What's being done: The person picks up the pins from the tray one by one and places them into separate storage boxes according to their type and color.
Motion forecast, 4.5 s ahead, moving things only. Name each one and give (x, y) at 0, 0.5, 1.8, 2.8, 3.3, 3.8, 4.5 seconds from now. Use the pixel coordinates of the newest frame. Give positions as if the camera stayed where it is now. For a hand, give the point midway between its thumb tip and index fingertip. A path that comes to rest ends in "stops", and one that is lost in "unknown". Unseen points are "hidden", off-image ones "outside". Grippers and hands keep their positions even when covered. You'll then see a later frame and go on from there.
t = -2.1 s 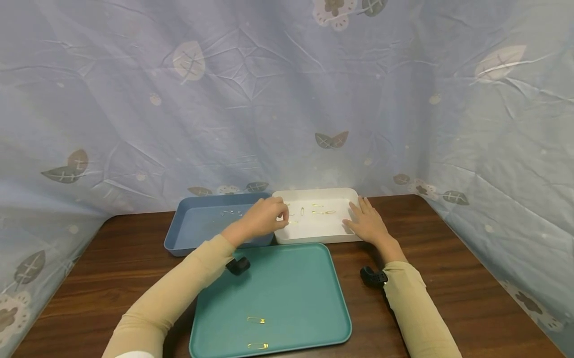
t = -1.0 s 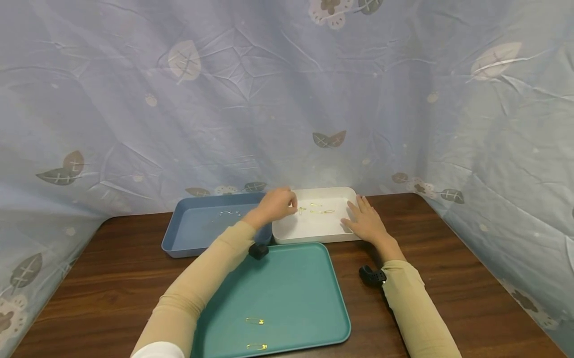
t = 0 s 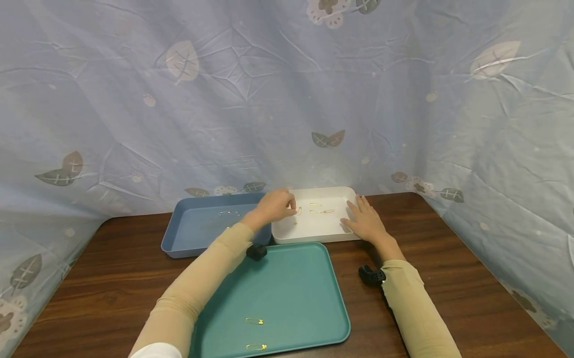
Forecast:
gold safety pin: (255, 320) (255, 320) (255, 320) (255, 320) (256, 320) (256, 319) (259, 299)
left hand: (294, 211) (288, 220) (261, 263) (252, 315) (248, 318) (249, 318) (253, 297)

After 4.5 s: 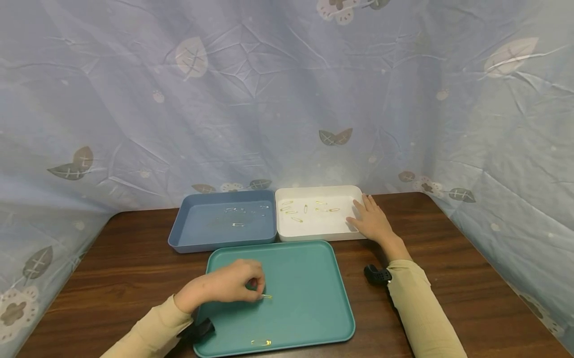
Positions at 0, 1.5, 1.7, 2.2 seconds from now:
gold safety pin: (265, 296) (308, 225) (312, 219) (320, 207)
left hand: (259, 294) (302, 225) (306, 218) (314, 206)

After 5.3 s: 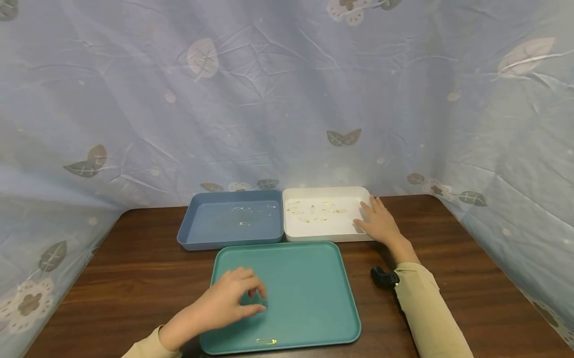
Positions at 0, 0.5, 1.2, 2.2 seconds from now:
gold safety pin: (266, 341) (266, 341) (267, 342) (283, 309)
left hand: (263, 304) (264, 330) (262, 338) (275, 307)

